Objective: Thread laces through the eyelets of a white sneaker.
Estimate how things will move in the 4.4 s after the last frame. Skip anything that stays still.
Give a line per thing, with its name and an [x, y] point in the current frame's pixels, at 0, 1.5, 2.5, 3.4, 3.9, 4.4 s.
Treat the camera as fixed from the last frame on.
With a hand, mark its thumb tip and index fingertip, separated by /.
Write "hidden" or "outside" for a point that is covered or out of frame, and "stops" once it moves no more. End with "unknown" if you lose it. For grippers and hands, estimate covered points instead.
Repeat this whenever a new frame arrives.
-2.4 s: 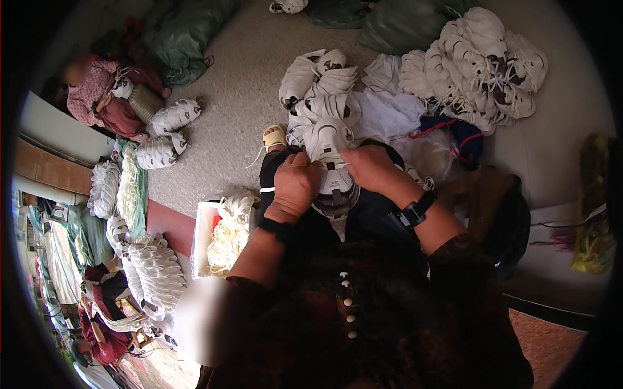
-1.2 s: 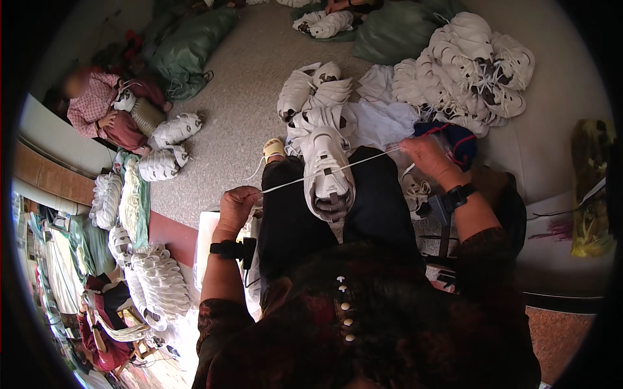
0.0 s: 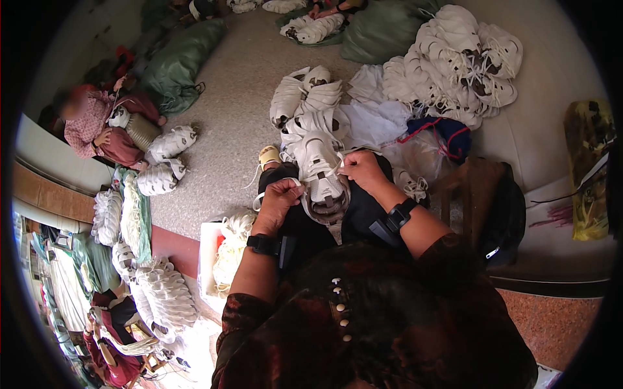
white sneaker upper: [322, 175] [322, 164] [320, 167] [317, 163] [322, 171] [322, 171]
white shoelace: [321, 175] [316, 175] [312, 181] [308, 178] [322, 177] [327, 174]
left hand: [302, 187]/[301, 192] [328, 192]/[325, 190] [311, 177]/[310, 181] [308, 191]/[305, 186] [321, 189]/[318, 188] [317, 188]/[316, 187]
right hand: [338, 170]/[348, 172] [351, 178]/[351, 175] [327, 185]/[319, 178] [326, 183]/[324, 180] [355, 151]/[352, 154] [357, 152]/[355, 156]

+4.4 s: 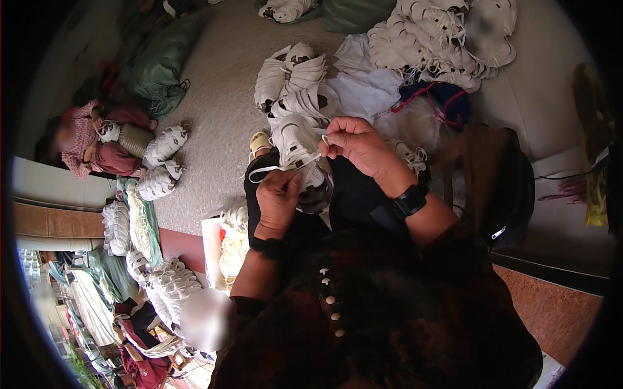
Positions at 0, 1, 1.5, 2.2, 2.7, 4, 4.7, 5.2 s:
white shoelace: [304, 162] [308, 164] [320, 174] [304, 166] [304, 164] [302, 164] [294, 168] [301, 164]
left hand: [298, 177]/[296, 176] [307, 175]/[302, 172] [305, 175]/[303, 174] [226, 223]/[225, 222] [288, 191]/[288, 194] [281, 204]/[280, 207] [285, 179]/[282, 178] [291, 169]/[290, 169]
right hand: [331, 135]/[330, 140] [330, 140]/[330, 145] [331, 179]/[335, 171] [412, 120]/[413, 120] [330, 156]/[334, 157] [332, 168]/[335, 170] [308, 175]/[309, 174] [313, 176]/[305, 175]

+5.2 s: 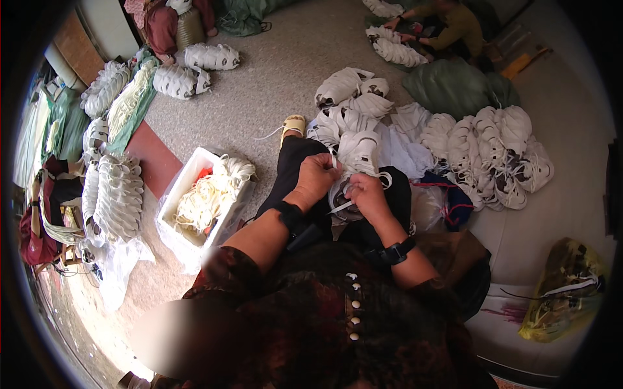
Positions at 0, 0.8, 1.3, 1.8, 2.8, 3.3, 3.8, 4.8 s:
white shoelace: [350, 173] [361, 170] [359, 181] [358, 178] [357, 180] [362, 175] [367, 168] [364, 174]
left hand: [339, 171]/[339, 170] [344, 186]/[342, 181] [339, 188]/[341, 173] [332, 187]/[332, 175] [331, 189]/[332, 175] [338, 185]/[336, 171] [347, 174]/[345, 160] [337, 177]/[332, 178]
right hand: [352, 189]/[347, 183] [350, 183]/[352, 182] [384, 273]/[355, 243] [508, 280]/[476, 278] [500, 212]/[488, 208] [455, 260]/[449, 255] [353, 215]/[356, 205] [353, 214]/[355, 201]

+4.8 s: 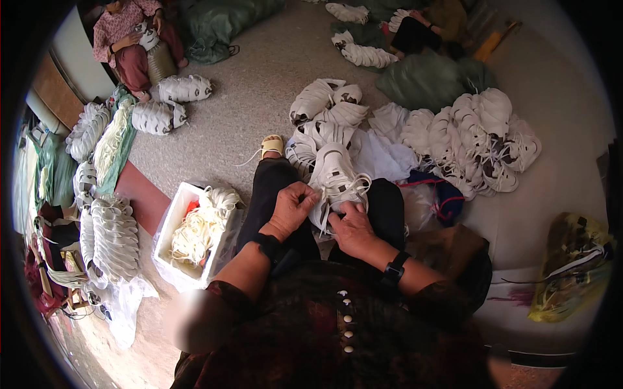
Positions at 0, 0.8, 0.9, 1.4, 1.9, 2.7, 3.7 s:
white sneaker upper: [336, 183] [389, 168] [402, 159] [404, 164] [334, 211] hidden hidden
white shoelace: [343, 189] [391, 172] [396, 170] [429, 158] hidden hidden hidden
stack of white sneaker uppers: hidden [335, 183] [332, 183] [298, 142] [341, 169] [343, 189] [335, 176]
left hand: [317, 196]/[312, 198] [328, 220]/[339, 201] [331, 218]/[341, 203] [288, 163]/[277, 142] [327, 214]/[335, 184] [329, 241]/[341, 231] [321, 206]/[329, 184]
right hand: [339, 229]/[338, 216] [407, 189]/[408, 173] [429, 179]/[428, 163] [406, 205]/[410, 186] [342, 209]/[340, 203] [388, 227]/[390, 211] [333, 215]/[321, 193]

